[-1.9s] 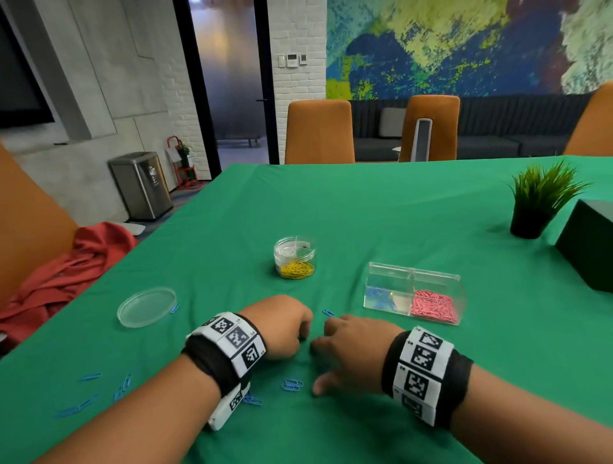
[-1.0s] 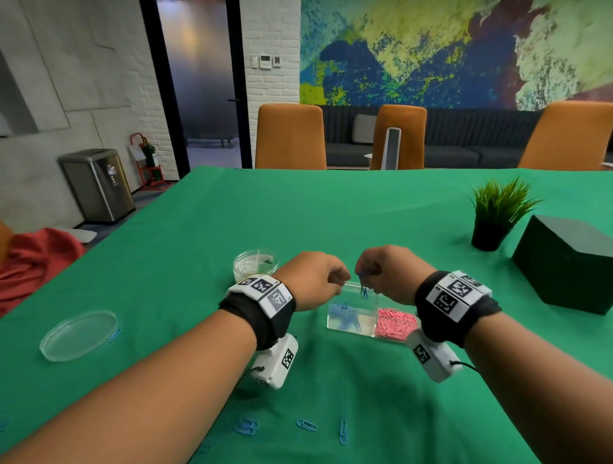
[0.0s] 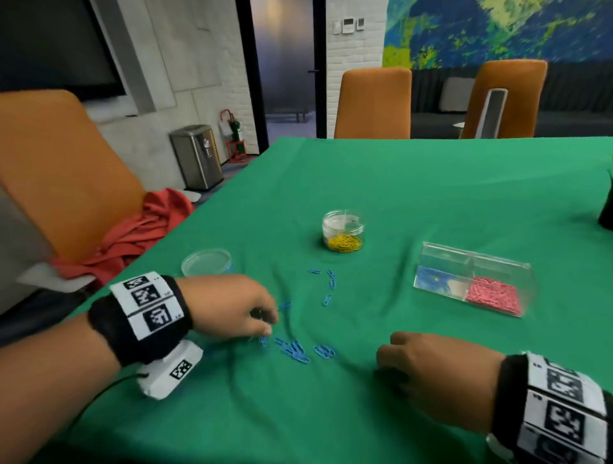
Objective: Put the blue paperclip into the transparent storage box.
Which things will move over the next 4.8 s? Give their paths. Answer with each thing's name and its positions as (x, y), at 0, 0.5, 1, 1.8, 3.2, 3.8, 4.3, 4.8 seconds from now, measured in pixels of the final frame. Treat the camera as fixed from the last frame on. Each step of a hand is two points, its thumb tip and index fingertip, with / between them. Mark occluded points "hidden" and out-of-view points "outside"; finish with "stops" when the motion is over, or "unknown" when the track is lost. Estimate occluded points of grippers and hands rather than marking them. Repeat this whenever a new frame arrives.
transparent rectangular storage box: (472, 280) (472, 280) (472, 280) (472, 280) (472, 280) (472, 280) (472, 280) (463, 290)
left hand: (272, 332)/(275, 324) (200, 389)/(209, 314) (232, 367)/(242, 360) (404, 271)/(409, 268) (334, 370)/(342, 353) (305, 374)/(323, 378) (294, 374)/(313, 377) (317, 326)/(332, 327)
right hand: (395, 376)/(388, 368) (348, 359)/(295, 327) (322, 366)/(316, 365) (452, 279)/(464, 234) (455, 302)/(474, 243) (366, 369)/(358, 352) (426, 256)/(416, 258) (482, 279)/(455, 283)

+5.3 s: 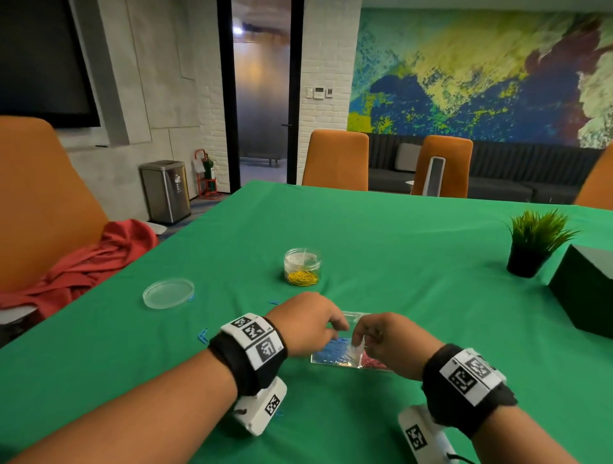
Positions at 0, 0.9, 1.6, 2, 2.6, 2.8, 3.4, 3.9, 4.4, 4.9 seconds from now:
left hand: (337, 327)/(348, 323) (134, 428)/(164, 394) (217, 357)/(229, 332) (209, 367)/(227, 370) (205, 369)/(220, 375) (209, 366)/(220, 368) (331, 326)/(342, 328) (223, 288)/(230, 289) (189, 316)/(197, 320) (183, 345)/(219, 319)
right hand: (373, 343)/(357, 349) (259, 415)/(246, 408) (251, 437)/(259, 417) (271, 422)/(248, 422) (314, 354)/(306, 352) (346, 322)/(344, 319) (360, 346)/(361, 302) (360, 346)/(359, 309) (359, 343)/(356, 302) (258, 317)/(250, 304)

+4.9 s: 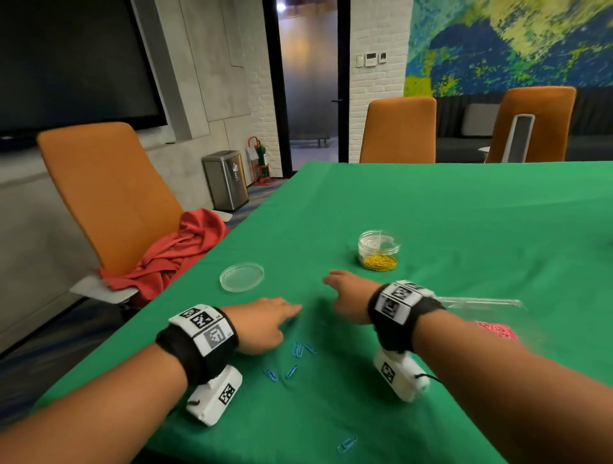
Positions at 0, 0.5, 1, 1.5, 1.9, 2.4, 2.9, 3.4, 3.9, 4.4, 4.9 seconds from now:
transparent rectangular storage box: (481, 317) (481, 317) (481, 317) (481, 317) (481, 317) (481, 317) (481, 317) (481, 317) (481, 317) (494, 338) (498, 328)
small bunch of blue paperclips: hidden hidden (285, 405) (311, 339) (439, 302) hidden hidden hidden hidden hidden hidden
blue paperclip: (347, 445) (347, 445) (347, 445) (347, 445) (360, 443) (376, 440) (392, 438) hidden hidden hidden hidden
blue paperclip: hidden hidden hidden (299, 417) (299, 417) (299, 417) (299, 417) (299, 417) (299, 417) (299, 417) (320, 438)
left hand: (271, 331)/(301, 306) (289, 399)/(312, 375) (280, 400)/(287, 399) (303, 345)/(315, 345) (436, 295)/(445, 297) (428, 306)/(432, 300) (279, 440)/(285, 410) (276, 399)/(276, 397) (292, 416)/(285, 406) (291, 394)/(296, 394) (314, 434)/(314, 428)
right hand: (342, 304)/(330, 290) (321, 388)/(326, 360) (364, 430)/(359, 434) (423, 335)/(415, 333) (451, 306)/(443, 303) (433, 420)/(412, 393) (406, 434)/(404, 429) (462, 300)/(460, 307) (506, 313)/(512, 290) (510, 324)/(500, 312) (516, 290)/(505, 307)

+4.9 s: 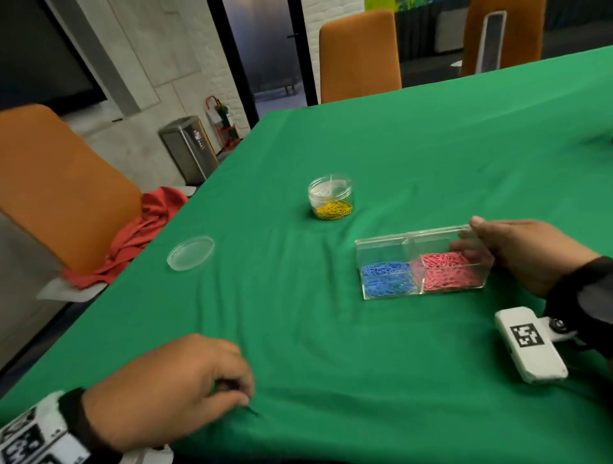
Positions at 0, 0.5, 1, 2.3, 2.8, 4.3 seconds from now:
transparent rectangular storage box: (423, 263) (455, 218) (454, 200) (399, 142) (430, 146) (380, 116)
round clear plastic lid: (191, 253) (191, 253) (191, 253) (319, 154) (335, 185) (335, 185)
left hand: (247, 404)/(249, 398) (402, 256)/(406, 246) (348, 198)/(355, 219) (336, 161)/(304, 153) (335, 211)/(324, 173) (342, 209)/(339, 165)
right hand: (461, 215)/(454, 235) (473, 226)/(463, 203) (458, 253)/(453, 235) (465, 225)/(444, 225) (479, 230)/(449, 227) (403, 205)/(387, 172)

